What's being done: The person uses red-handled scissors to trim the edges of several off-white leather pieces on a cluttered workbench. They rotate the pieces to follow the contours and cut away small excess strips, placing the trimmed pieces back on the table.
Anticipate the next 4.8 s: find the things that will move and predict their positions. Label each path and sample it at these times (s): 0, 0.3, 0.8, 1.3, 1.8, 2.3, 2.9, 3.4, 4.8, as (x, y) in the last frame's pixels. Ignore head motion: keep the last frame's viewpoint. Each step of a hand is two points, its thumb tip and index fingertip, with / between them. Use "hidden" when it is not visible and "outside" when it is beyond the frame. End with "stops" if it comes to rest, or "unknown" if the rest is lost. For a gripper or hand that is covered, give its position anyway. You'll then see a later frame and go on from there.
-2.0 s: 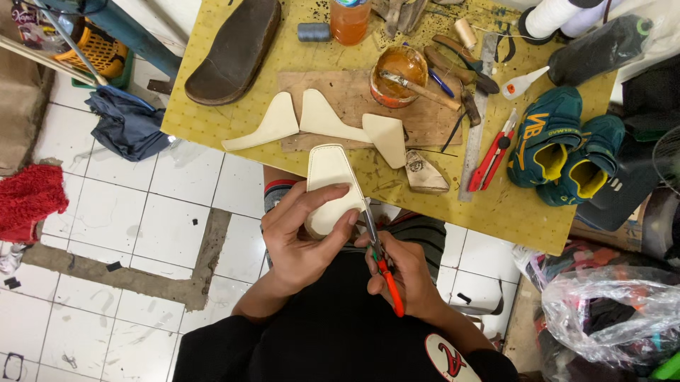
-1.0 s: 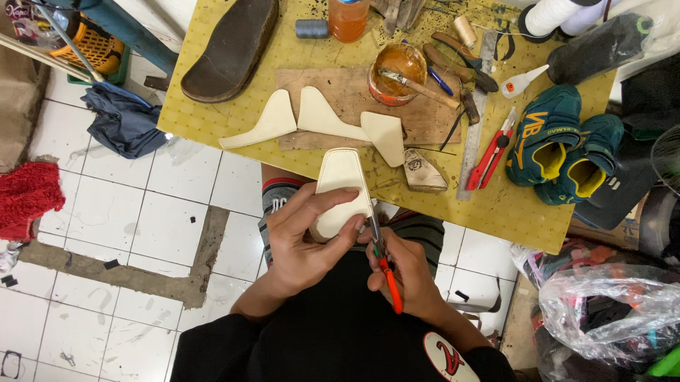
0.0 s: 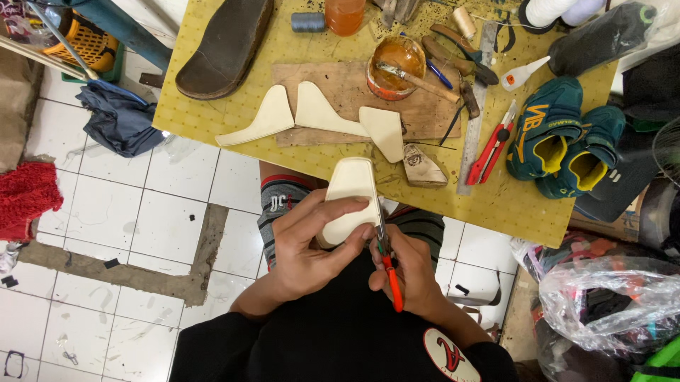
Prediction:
off-white leather piece: (351, 199) (350, 203) (352, 209) (357, 214) (365, 221) (361, 224) (368, 233) (364, 237) (358, 243)
left hand: (371, 225)/(362, 205) (371, 228)/(363, 208) (370, 229)/(356, 192) (375, 235)/(365, 196) (379, 244)/(371, 204) (376, 247)/(369, 209) (380, 257)/(379, 221) (376, 261)/(374, 222) (367, 266)/(373, 231)
right hand: (372, 285)/(374, 255) (369, 280)/(370, 247) (372, 287)/(369, 246) (359, 274)/(373, 246) (375, 285)/(381, 251) (359, 276)/(377, 244) (377, 279)/(383, 247) (386, 293)/(380, 239) (385, 295)/(374, 234)

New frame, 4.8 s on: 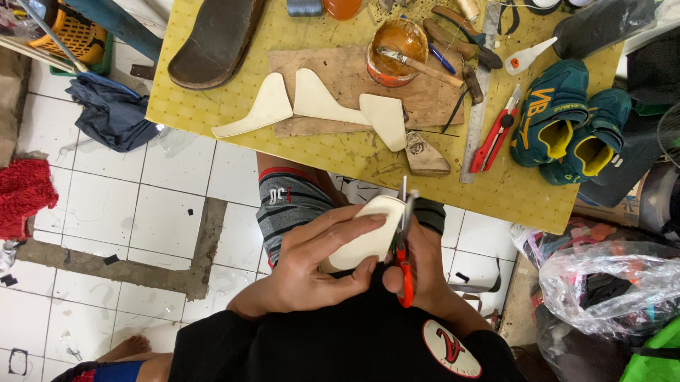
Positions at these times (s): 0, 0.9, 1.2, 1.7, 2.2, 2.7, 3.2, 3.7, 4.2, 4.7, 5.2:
red and green handled scissors: (402, 242) (399, 242) (396, 242) (398, 238) (395, 241) (392, 240) (390, 243) (385, 239) (390, 241) (392, 243) (384, 249)
off-white leather piece: (364, 235) (338, 227) (330, 223) (338, 226) (326, 223) (324, 222) (314, 221) (311, 204) (324, 216) (323, 218) (304, 200)
left hand: (374, 257)/(380, 222) (342, 250)/(331, 220) (326, 243)/(291, 194) (337, 247)/(331, 209) (322, 244)/(280, 189) (318, 238)/(292, 199) (310, 238)/(264, 186) (328, 217)/(312, 199) (340, 227)/(323, 211) (339, 228)/(322, 215) (306, 223)/(291, 217)
right hand: (392, 286)/(378, 224) (386, 286)/(378, 234) (381, 288)/(372, 230) (388, 281)/(376, 217) (380, 288)/(373, 230) (381, 286)/(371, 228) (373, 284)/(370, 229) (369, 279)/(366, 227) (382, 284)/(370, 225) (375, 286)/(370, 230) (365, 292)/(365, 236)

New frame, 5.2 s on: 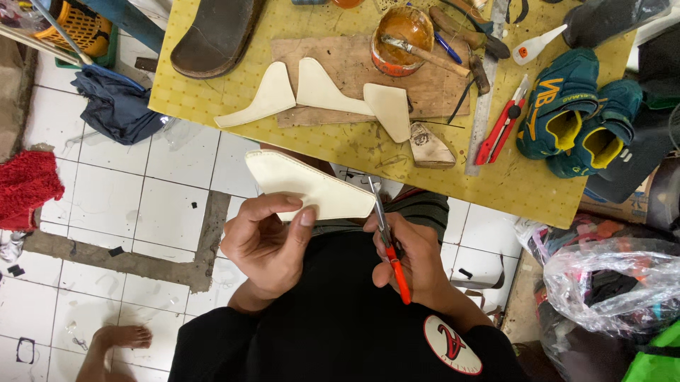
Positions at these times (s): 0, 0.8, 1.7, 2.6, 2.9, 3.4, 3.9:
off-white leather piece: (306, 188) (304, 158) (311, 163) (319, 164) (318, 160) (326, 163) (324, 161)
left hand: (308, 211)/(293, 205) (330, 203)/(282, 160) (341, 205)/(284, 162) (346, 208)/(293, 161) (346, 204)/(292, 157) (354, 208)/(305, 159) (352, 205)/(304, 157)
right hand: (367, 281)/(368, 226) (360, 287)/(358, 236) (369, 286)/(356, 226) (364, 285)/(358, 229) (359, 279)/(358, 226) (375, 278)/(361, 227) (357, 269)/(362, 226)

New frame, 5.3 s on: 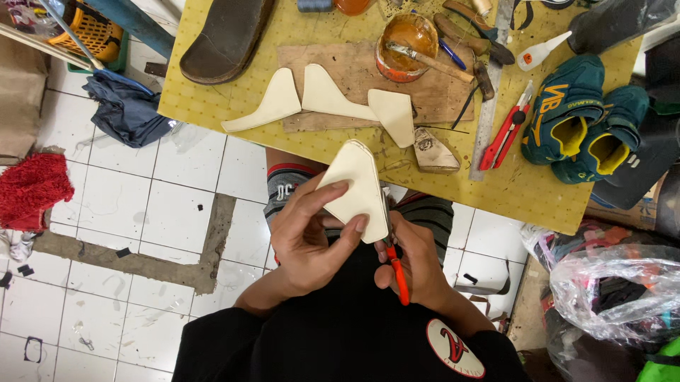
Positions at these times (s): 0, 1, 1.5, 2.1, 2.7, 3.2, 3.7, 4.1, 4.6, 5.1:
red and green handled scissors: (390, 244) (398, 246) (397, 244) (402, 244) (398, 245) (405, 242) (409, 242) (406, 242) (403, 243) (400, 241)
off-white leather piece: (355, 191) (369, 207) (366, 212) (377, 220) (367, 225) (380, 230) (385, 233) (376, 232) (370, 231) (359, 230)
left hand: (363, 220)/(341, 186) (369, 225)/(358, 196) (366, 228)/(353, 199) (376, 239)/(367, 208) (364, 239)/(357, 208) (375, 244)/(373, 217) (379, 247)/(379, 221) (370, 243)/(370, 218) (363, 243)/(365, 217) (352, 236)/(358, 212)
right hand: (378, 283)/(373, 240) (388, 282)/(380, 232) (375, 285)/(378, 226) (388, 289)/(388, 230) (387, 293)/(384, 244) (400, 279)/(375, 215) (405, 282)/(384, 221) (399, 292)/(379, 225) (400, 290)/(382, 215) (391, 290)/(384, 243)

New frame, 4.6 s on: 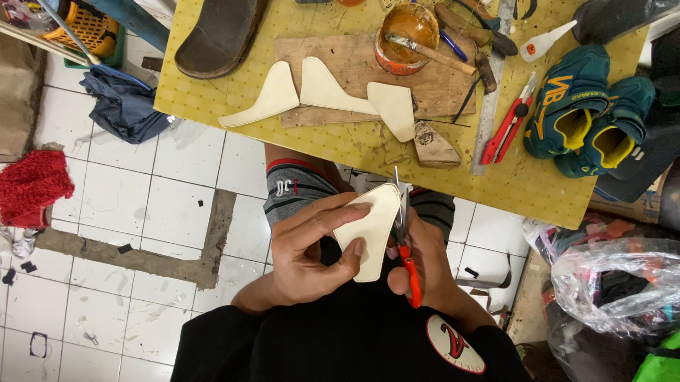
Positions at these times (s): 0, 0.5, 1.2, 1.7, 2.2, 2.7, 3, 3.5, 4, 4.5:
red and green handled scissors: (403, 239) (400, 237) (401, 238) (397, 239) (390, 241) (386, 244) (383, 245) (378, 241) (372, 239) (339, 238)
off-white leather piece: (369, 228) (357, 227) (354, 231) (342, 227) (321, 220) (314, 220) (308, 219) (311, 224) (304, 222) (261, 215)
left hand: (362, 240)/(363, 213) (351, 233)/(356, 209) (346, 235)/(357, 213) (329, 231)/(344, 221) (302, 218)/(319, 211) (290, 218)/(313, 208) (281, 216)/(307, 209) (286, 224)/(314, 214) (283, 223)/(309, 213) (240, 211)/(263, 206)
right hand: (400, 287)/(381, 211) (391, 287)/(383, 240) (393, 285)/(383, 238) (385, 286)/(376, 228) (376, 290)/(370, 228) (372, 290)/(373, 240) (368, 288)/(366, 238) (373, 292)/(361, 229) (364, 285)/(356, 232) (335, 281)/(326, 231)

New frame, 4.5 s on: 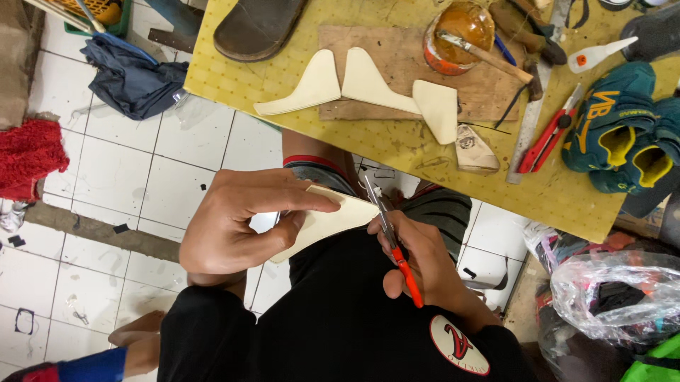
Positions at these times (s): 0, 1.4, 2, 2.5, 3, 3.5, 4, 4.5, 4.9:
red and green handled scissors: (392, 242) (368, 223) (504, 180) (561, 163) (596, 159) (561, 169) (442, 191) (428, 172) (485, 145)
off-white leather piece: (327, 216) (271, 196) (410, 151) (469, 170) (488, 149) (468, 130) (430, 108) (429, 117) (437, 115)
left hand: (302, 210)/(333, 208) (256, 193)/(260, 153) (408, 167)/(402, 118) (474, 179)/(466, 169) (443, 116)/(436, 77) (409, 112)/(412, 111) (379, 94)/(382, 100) (378, 117)/(377, 120) (412, 130)/(390, 106)
right hand: (396, 289)/(371, 232) (365, 252)/(348, 223) (454, 179)/(481, 164) (505, 166)/(534, 146) (541, 152)/(575, 141) (498, 151)/(539, 144) (449, 209)/(412, 195) (447, 183)/(397, 186) (490, 167)/(455, 138)

